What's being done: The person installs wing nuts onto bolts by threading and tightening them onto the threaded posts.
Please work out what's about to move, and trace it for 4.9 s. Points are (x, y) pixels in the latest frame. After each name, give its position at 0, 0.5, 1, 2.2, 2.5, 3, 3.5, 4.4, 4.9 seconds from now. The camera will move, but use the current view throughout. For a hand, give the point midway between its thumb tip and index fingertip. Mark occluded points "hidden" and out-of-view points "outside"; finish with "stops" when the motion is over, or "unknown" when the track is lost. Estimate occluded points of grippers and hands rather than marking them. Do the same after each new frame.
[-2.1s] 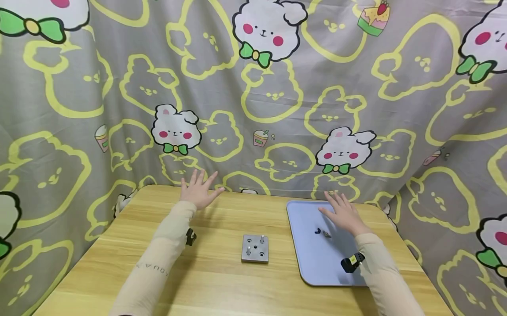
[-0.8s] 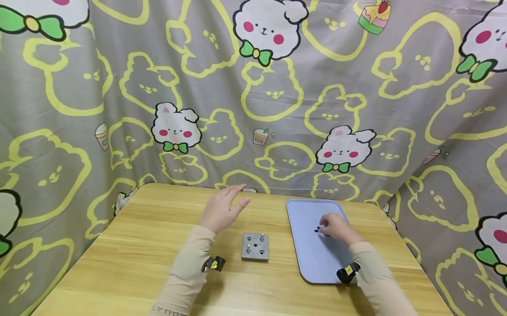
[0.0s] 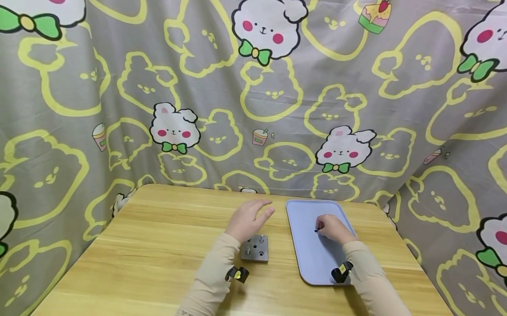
black wing nut: (317, 230) (317, 228) (318, 220) (280, 220) (280, 220) (278, 222) (278, 228) (280, 220) (280, 219)
right hand: (321, 233) (320, 231) (320, 224) (283, 221) (283, 223) (283, 222) (283, 229) (285, 223) (283, 225)

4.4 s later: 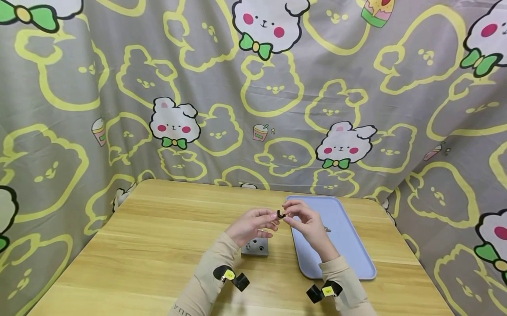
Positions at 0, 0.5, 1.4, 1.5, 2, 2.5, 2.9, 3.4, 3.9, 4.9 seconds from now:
black wing nut: (280, 215) (280, 214) (278, 222) (278, 222) (285, 219) (287, 220) (275, 223) (266, 227) stops
left hand: (277, 219) (280, 217) (277, 225) (277, 225) (270, 215) (242, 210) (238, 219) (245, 234) (245, 241) (245, 242)
right hand: (285, 218) (283, 220) (280, 224) (280, 224) (287, 222) (289, 222) (276, 225) (268, 229) (267, 229) (263, 230)

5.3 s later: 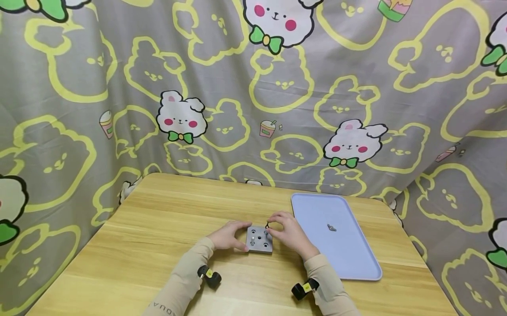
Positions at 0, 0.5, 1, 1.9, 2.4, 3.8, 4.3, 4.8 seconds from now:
right hand: (268, 228) (267, 229) (272, 228) (273, 219) (269, 222) (268, 222) (275, 223) (273, 219)

